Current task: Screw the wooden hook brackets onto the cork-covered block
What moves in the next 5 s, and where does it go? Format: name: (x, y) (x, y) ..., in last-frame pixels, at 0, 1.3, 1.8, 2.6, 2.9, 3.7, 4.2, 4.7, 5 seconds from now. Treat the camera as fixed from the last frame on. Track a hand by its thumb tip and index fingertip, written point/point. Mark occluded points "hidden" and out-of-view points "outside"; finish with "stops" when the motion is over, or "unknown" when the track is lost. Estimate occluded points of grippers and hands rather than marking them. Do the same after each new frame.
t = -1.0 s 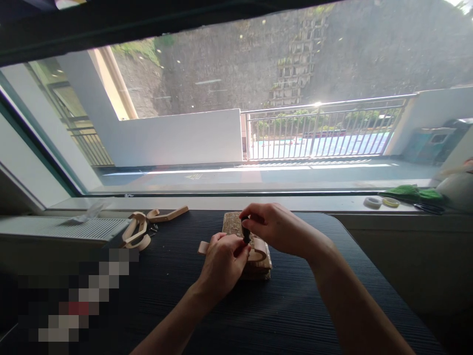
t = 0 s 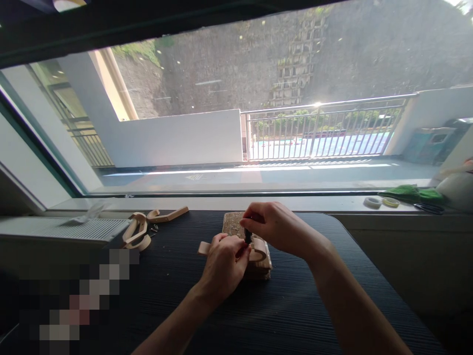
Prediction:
right hand: (245, 223)/(245, 224) (248, 224)/(246, 226) (248, 224)/(238, 226) (244, 229)/(239, 234) (244, 227)/(244, 233) (245, 230)/(246, 225) (247, 227)/(248, 230) (248, 228)/(239, 229) (250, 227)/(251, 229)

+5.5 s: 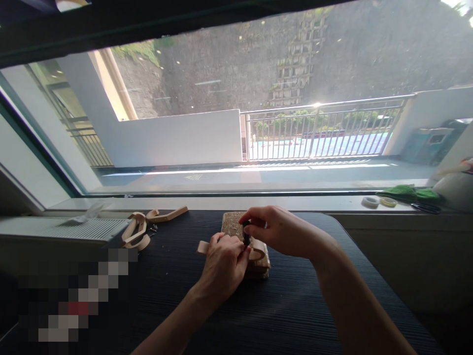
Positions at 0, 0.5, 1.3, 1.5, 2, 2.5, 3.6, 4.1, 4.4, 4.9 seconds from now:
right hand: (249, 229)/(239, 228) (245, 231)/(242, 225) (244, 227)/(237, 224) (247, 225)/(239, 228) (247, 227)/(242, 226) (249, 226)/(245, 230) (247, 230)/(240, 230) (249, 229)/(249, 234) (250, 230)/(243, 228) (250, 227)/(251, 230)

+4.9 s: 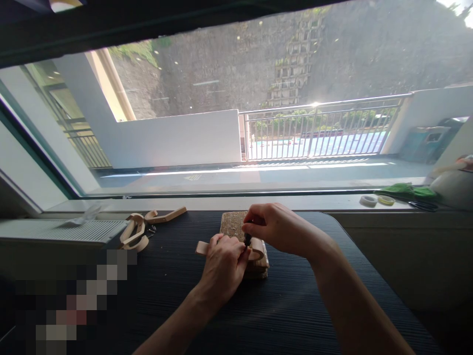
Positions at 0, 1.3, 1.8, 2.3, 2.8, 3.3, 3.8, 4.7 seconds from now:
small black screwdriver: (248, 238) (246, 235) (243, 236) (247, 235) (247, 235) (235, 269) outside outside
left hand: (248, 248)/(245, 259) (247, 248)/(244, 258) (245, 248)/(244, 257) (248, 251)/(245, 259) (253, 264)/(247, 256) (250, 282)/(238, 285) outside outside
right hand: (247, 227)/(248, 230) (249, 225)/(243, 227) (244, 226)/(234, 222) (245, 222)/(246, 224) (243, 220)/(245, 227) (229, 249)/(237, 253) outside/(216, 341) (204, 312)/(220, 301)

